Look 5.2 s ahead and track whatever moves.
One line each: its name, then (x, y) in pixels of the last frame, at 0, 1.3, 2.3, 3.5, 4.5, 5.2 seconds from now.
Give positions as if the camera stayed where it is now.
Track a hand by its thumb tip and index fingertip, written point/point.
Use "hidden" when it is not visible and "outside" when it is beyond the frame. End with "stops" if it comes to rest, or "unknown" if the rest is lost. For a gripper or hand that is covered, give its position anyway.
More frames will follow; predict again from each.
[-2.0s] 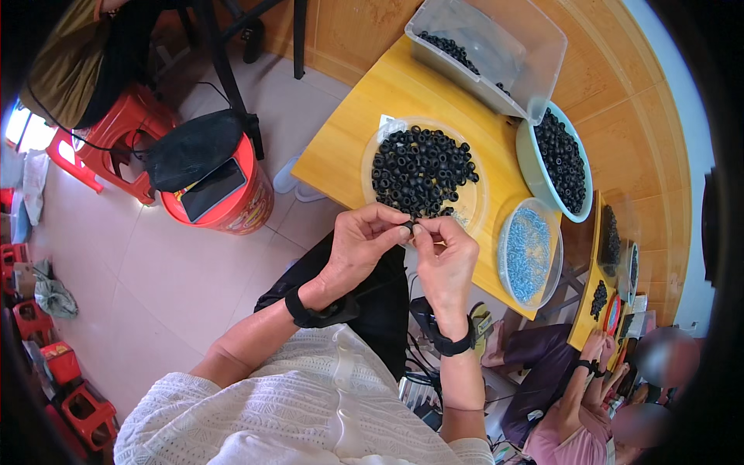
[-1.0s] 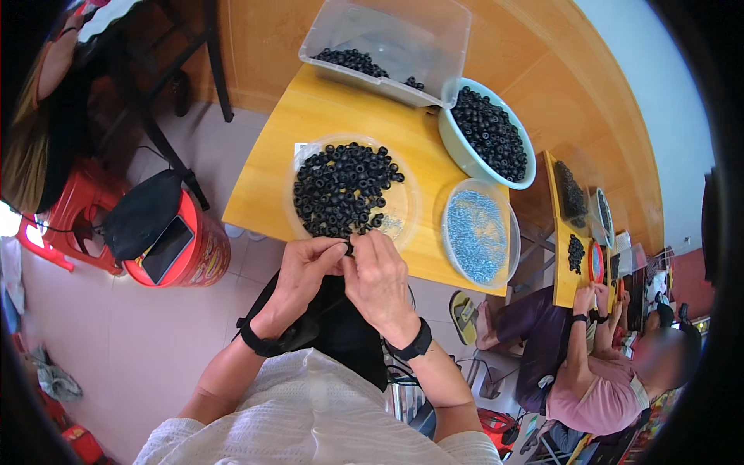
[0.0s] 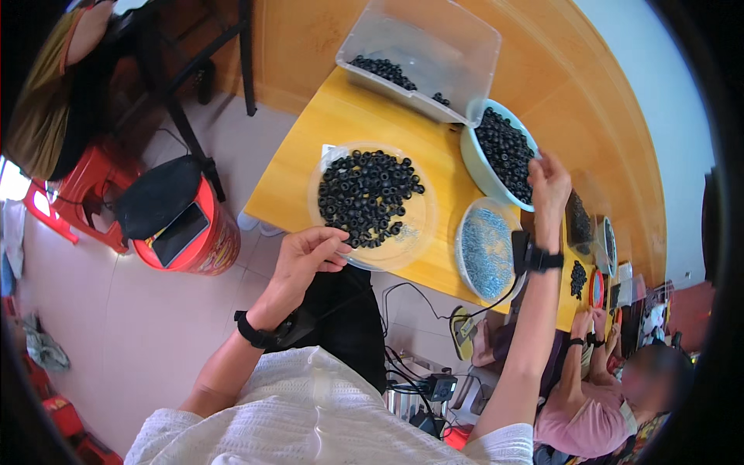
black plastic ring: hidden (364, 271) hidden (343, 256) stops
left hand: (335, 237)/(345, 236) (355, 267)/(359, 255) unknown
right hand: (530, 162)/(536, 152) (362, 271)/(362, 259) (424, 223)/(419, 216) (406, 236)/(403, 229) (402, 236)/(403, 232) (405, 230)/(402, 221)

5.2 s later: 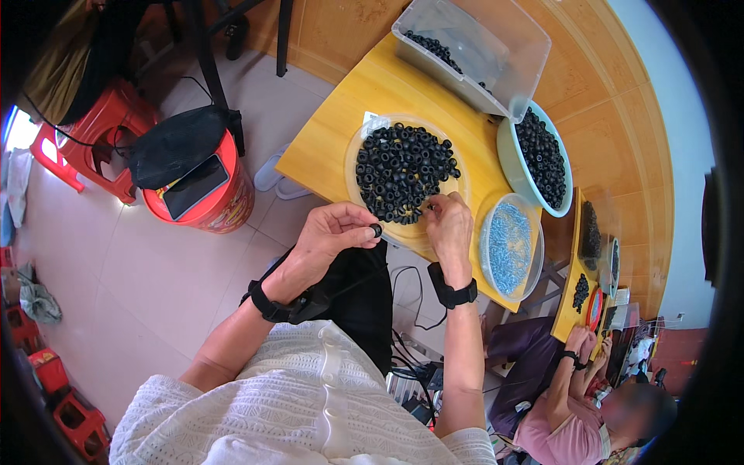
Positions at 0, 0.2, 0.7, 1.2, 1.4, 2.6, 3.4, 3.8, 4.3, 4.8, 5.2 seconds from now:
black plastic ring: (375, 230) (375, 230) (374, 229) (377, 236) (381, 238) (384, 239) (380, 233) (386, 230) (386, 238) (431, 220) hidden
small black plastic cap: (430, 207) (429, 207) (432, 214) (416, 229) (402, 237) hidden hidden hidden hidden hidden hidden
right hand: (433, 212)/(432, 202) (431, 214)/(430, 204) (438, 215)/(432, 205) (422, 231)/(417, 218) (406, 239)/(407, 225) (398, 241)/(399, 232) (382, 244)/(391, 227) (385, 241)/(397, 220) (387, 249)/(396, 229) (430, 229)/(437, 218) (562, 173)/(570, 163)

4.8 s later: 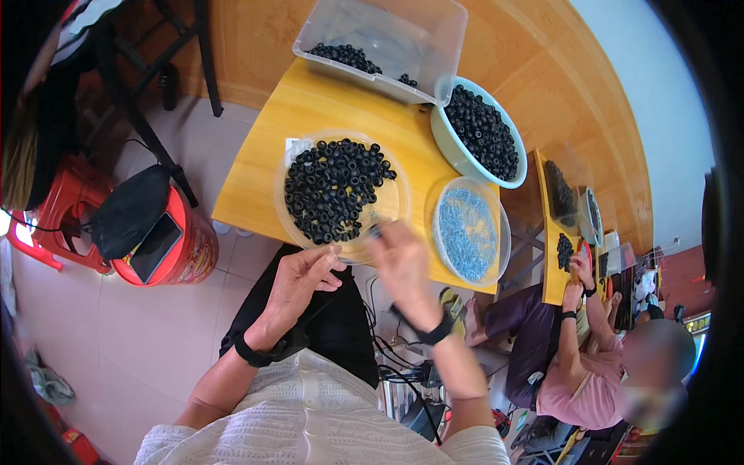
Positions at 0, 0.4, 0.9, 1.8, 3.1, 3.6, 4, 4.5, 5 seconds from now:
black plastic ring: hidden hidden hidden (345, 250) (319, 261) (319, 261) (318, 260) (320, 263) (326, 277)
tiny blue metal pin: hidden hidden hidden hidden hidden hidden hidden (353, 244) (329, 260)
left hand: (332, 256)/(343, 258) (323, 258)/(332, 257) (322, 256)/(332, 256) (328, 264)/(333, 252) (316, 267)/(312, 259) (316, 266)/(312, 260) (315, 265)/(311, 259) (317, 265)/(320, 252) (324, 264)/(334, 269)
right hand: (375, 240)/(380, 228) (507, 145)/(514, 133) (415, 233)/(414, 227) (352, 251)/(356, 241) (411, 230)/(409, 224) (402, 214)/(399, 210) (413, 196)/(415, 195) (360, 242)/(359, 235) (335, 264)/(335, 258)

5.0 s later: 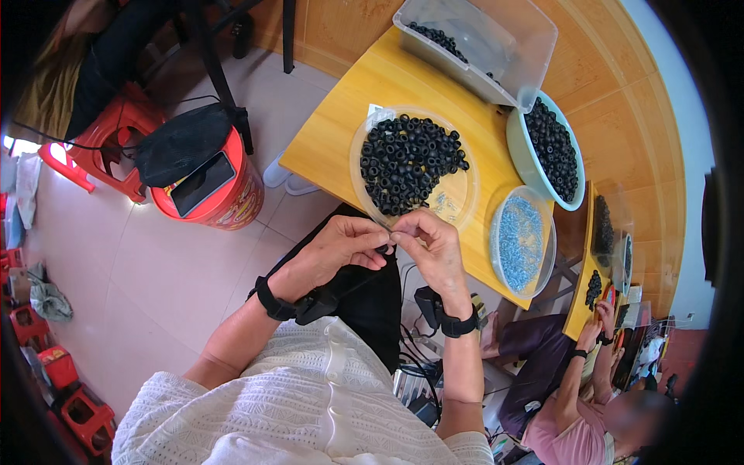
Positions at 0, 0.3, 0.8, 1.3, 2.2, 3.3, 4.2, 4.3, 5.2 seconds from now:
black plastic ring: (382, 248) hidden hidden hidden (385, 238) stops
small black plastic cap: hidden hidden hidden hidden hidden hidden (435, 212) (435, 216) (398, 238)
left hand: (384, 234)/(391, 242) (381, 233)/(387, 236) (381, 238)/(388, 243) (378, 234)/(386, 239) (379, 239)/(386, 229) stops
right hand: (395, 236)/(396, 230) (393, 242)/(398, 226) (392, 248)/(393, 235) (397, 247)/(398, 236) (404, 246)/(400, 236) (427, 233)/(427, 227) (438, 217)/(431, 204) (437, 220)/(432, 208) (404, 240)/(401, 226)

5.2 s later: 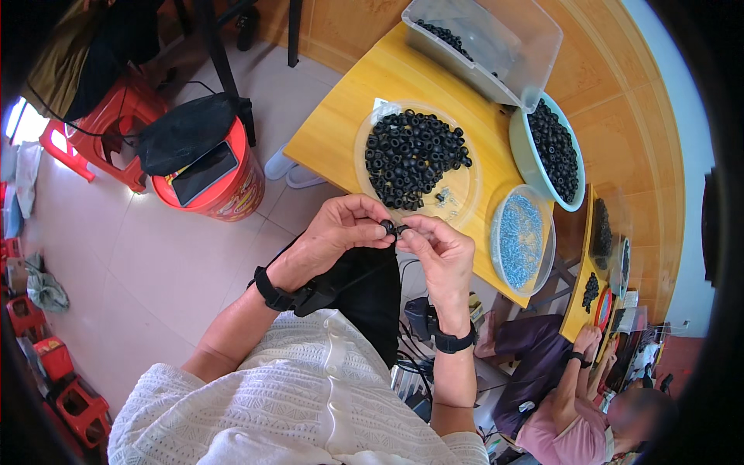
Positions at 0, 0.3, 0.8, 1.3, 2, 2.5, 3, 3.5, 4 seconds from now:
black plastic ring: (387, 227) (388, 229) (389, 234) (394, 233) (397, 225) (400, 241) (440, 239) hidden hidden
left hand: (382, 229)/(386, 217) (384, 234)/(387, 219) (387, 239)/(387, 225) (394, 239)/(393, 226) (395, 229)/(389, 217) (393, 237)/(398, 240) (403, 220)/(408, 212) unknown
right hand: (407, 232)/(404, 219) (409, 232)/(407, 220) (403, 238)/(403, 227) (404, 235)/(405, 226) (393, 239)/(404, 223) (399, 250)/(411, 232) (440, 246)/(448, 241) (621, 177)/(630, 165) unknown

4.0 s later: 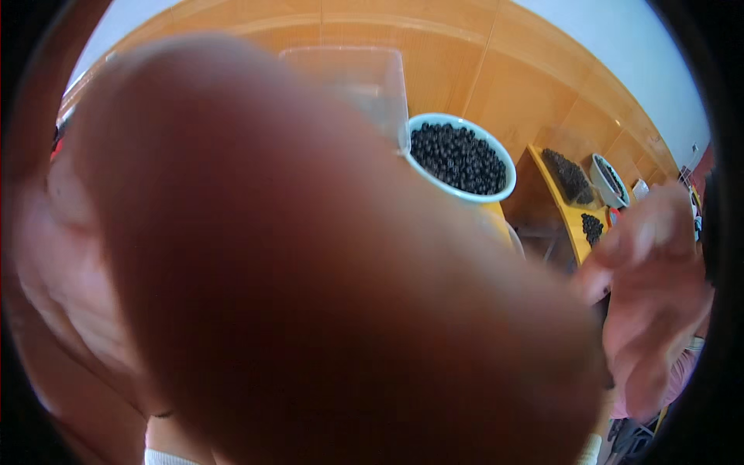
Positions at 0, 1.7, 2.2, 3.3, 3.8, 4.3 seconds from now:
left hand: (232, 397)/(142, 75) (169, 97)/outside (289, 280)/(303, 264) (336, 335)/(344, 335) (333, 308)/(329, 295) (337, 307)/(337, 295)
right hand: (556, 289)/(600, 125) (384, 280)/(387, 278) (386, 282)/(387, 278) (346, 343)/(341, 330) (374, 272)/(377, 264) (371, 267)/(377, 259)

